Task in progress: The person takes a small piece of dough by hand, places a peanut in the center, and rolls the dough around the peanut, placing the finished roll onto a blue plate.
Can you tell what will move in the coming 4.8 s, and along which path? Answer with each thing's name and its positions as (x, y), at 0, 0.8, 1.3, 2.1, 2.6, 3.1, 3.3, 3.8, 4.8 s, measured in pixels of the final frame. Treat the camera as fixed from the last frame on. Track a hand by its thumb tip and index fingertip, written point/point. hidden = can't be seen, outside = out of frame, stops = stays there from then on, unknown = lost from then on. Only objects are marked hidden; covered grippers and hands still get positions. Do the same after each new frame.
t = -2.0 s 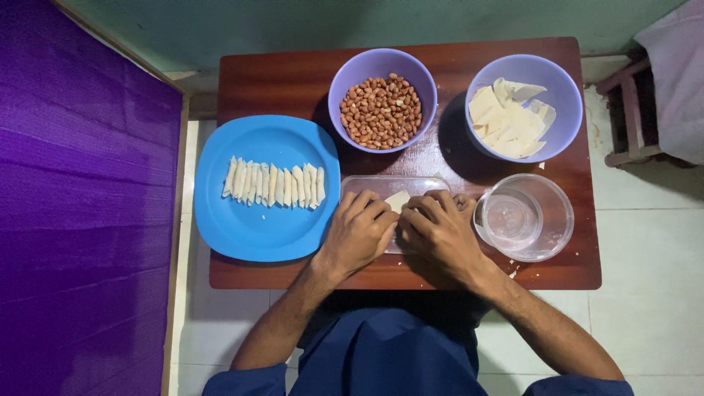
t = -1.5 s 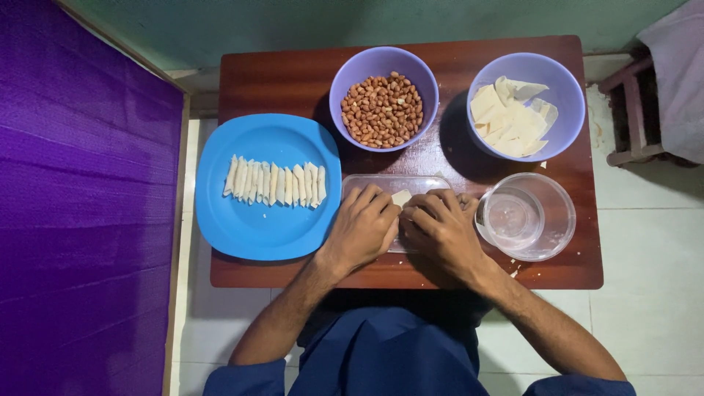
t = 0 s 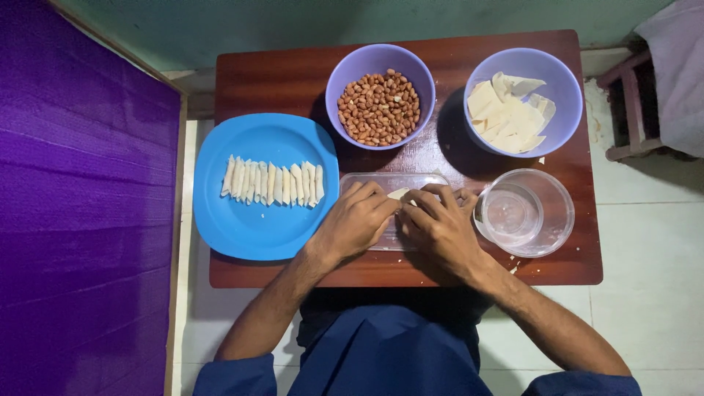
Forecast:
left hand: (390, 216)/(393, 209) (398, 213)/(389, 215) (395, 214)/(393, 208) (395, 213)/(390, 207) (396, 207)/(392, 206) (397, 206)/(390, 204) (398, 205)/(390, 205) (396, 204)/(391, 201) (396, 198)/(388, 200)
right hand: (407, 216)/(404, 211) (409, 216)/(401, 209) (408, 218)/(401, 208) (406, 215)/(402, 207) (406, 212)/(401, 207) (406, 210)/(402, 203) (406, 209)/(400, 203) (407, 207)/(402, 199) (411, 202)/(403, 195)

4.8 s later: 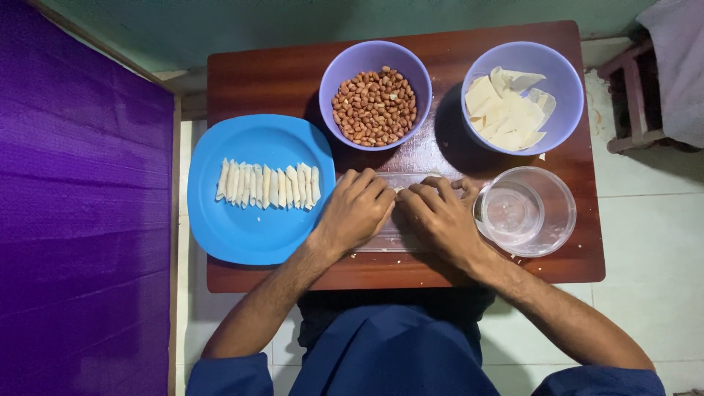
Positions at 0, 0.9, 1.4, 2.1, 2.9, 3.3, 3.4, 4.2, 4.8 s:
small dough wrapper roll: (397, 191) (397, 199) (398, 199) (389, 200) (381, 219) (381, 216) (381, 217) (381, 217) (374, 221)
left hand: (394, 198)/(386, 200) (393, 211)/(387, 206) (393, 207)/(385, 205) (395, 204)/(390, 205) (390, 226)/(395, 219) (381, 222)/(390, 216) (386, 226)/(393, 218) (378, 222)/(388, 213) (372, 226)/(382, 220)
right hand: (408, 202)/(400, 195) (405, 210)/(400, 204) (404, 210)/(400, 204) (401, 206)/(402, 201) (397, 229)/(400, 225) (403, 252)/(412, 242) (400, 249)/(407, 239) (473, 225)/(507, 220) (478, 239)/(495, 242)

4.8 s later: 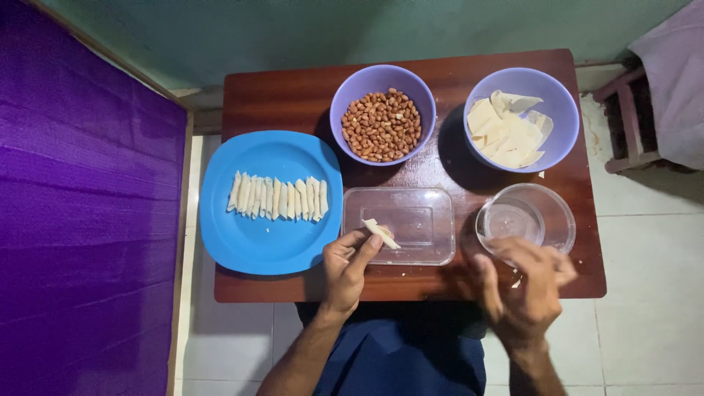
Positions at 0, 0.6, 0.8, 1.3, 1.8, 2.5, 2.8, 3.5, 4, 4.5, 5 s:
small dough wrapper roll: (382, 233) (389, 236) (390, 236) (391, 236) (391, 237) (390, 235) (394, 239) (396, 241) (396, 241) (388, 229) (388, 232)
left hand: (379, 238)/(389, 232) (393, 246)/(401, 242) (393, 246)/(401, 244) (394, 247)/(401, 243) (390, 243)/(397, 241) (391, 243)/(397, 232) (393, 243)/(400, 235) (394, 246)/(399, 239) (395, 245)/(403, 241) (392, 240)/(395, 232) (393, 244)/(394, 230)
right hand: (482, 251)/(499, 254) (413, 266)/(417, 274) (409, 260)/(415, 270) (407, 263)/(414, 263) (409, 265)/(414, 256) (415, 258)/(423, 241) (423, 255)/(426, 236) (421, 256)/(426, 234) (420, 250)/(423, 232) (411, 270)/(414, 252) (409, 274)/(417, 258)

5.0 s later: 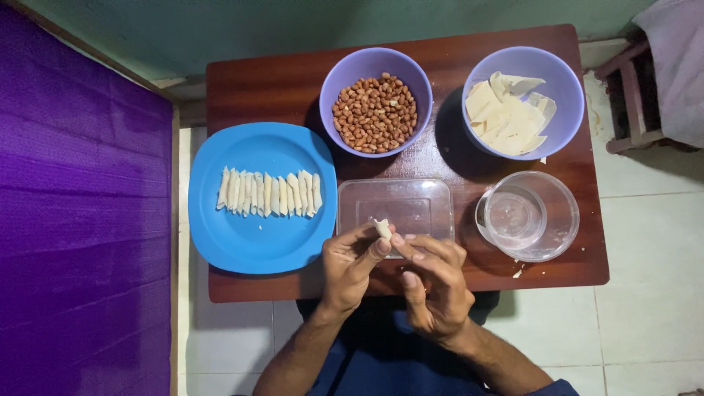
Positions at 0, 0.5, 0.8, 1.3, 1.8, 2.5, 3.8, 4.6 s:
small dough wrapper roll: (384, 231) (382, 235) (381, 236) (383, 238) (382, 237) (384, 230) (351, 243) (257, 200)
left hand: (390, 242)/(390, 226) (391, 246)/(387, 237) (392, 248)/(386, 239) (397, 249)/(389, 240) (385, 244)/(387, 230) (391, 240)/(389, 217) (354, 256)/(336, 220) (229, 219)/(215, 214)
right hand: (407, 276)/(415, 260) (411, 269)/(417, 256) (408, 271)/(414, 257) (412, 278)/(418, 262) (424, 261)/(432, 237) (398, 259)/(419, 233) (346, 245)/(346, 242) (233, 199)/(228, 187)

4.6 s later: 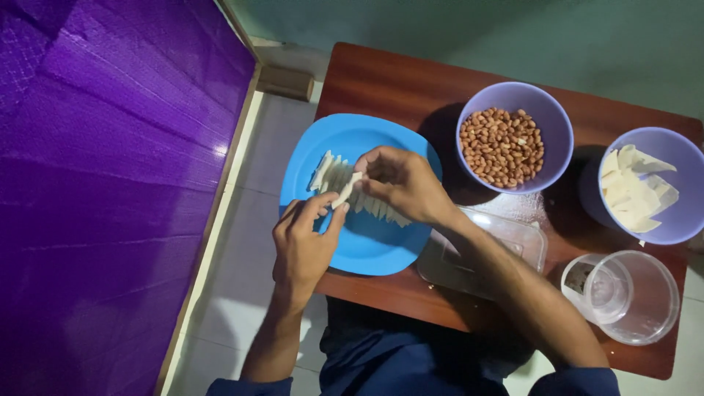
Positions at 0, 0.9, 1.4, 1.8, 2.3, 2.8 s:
small dough wrapper roll: (347, 190) (336, 181) (333, 182) (336, 181) (336, 181) hidden
left hand: (343, 206)/(334, 198) (336, 193)/(327, 190) (340, 194)/(325, 188) (360, 197)/(355, 208) (479, 230)/(491, 232) (540, 195)/(562, 150)
right hand: (356, 188)/(355, 175) (346, 171)/(342, 160) (353, 171)/(348, 162) (373, 201)/(376, 198) (568, 270)/(558, 255) (647, 212)/(657, 180)

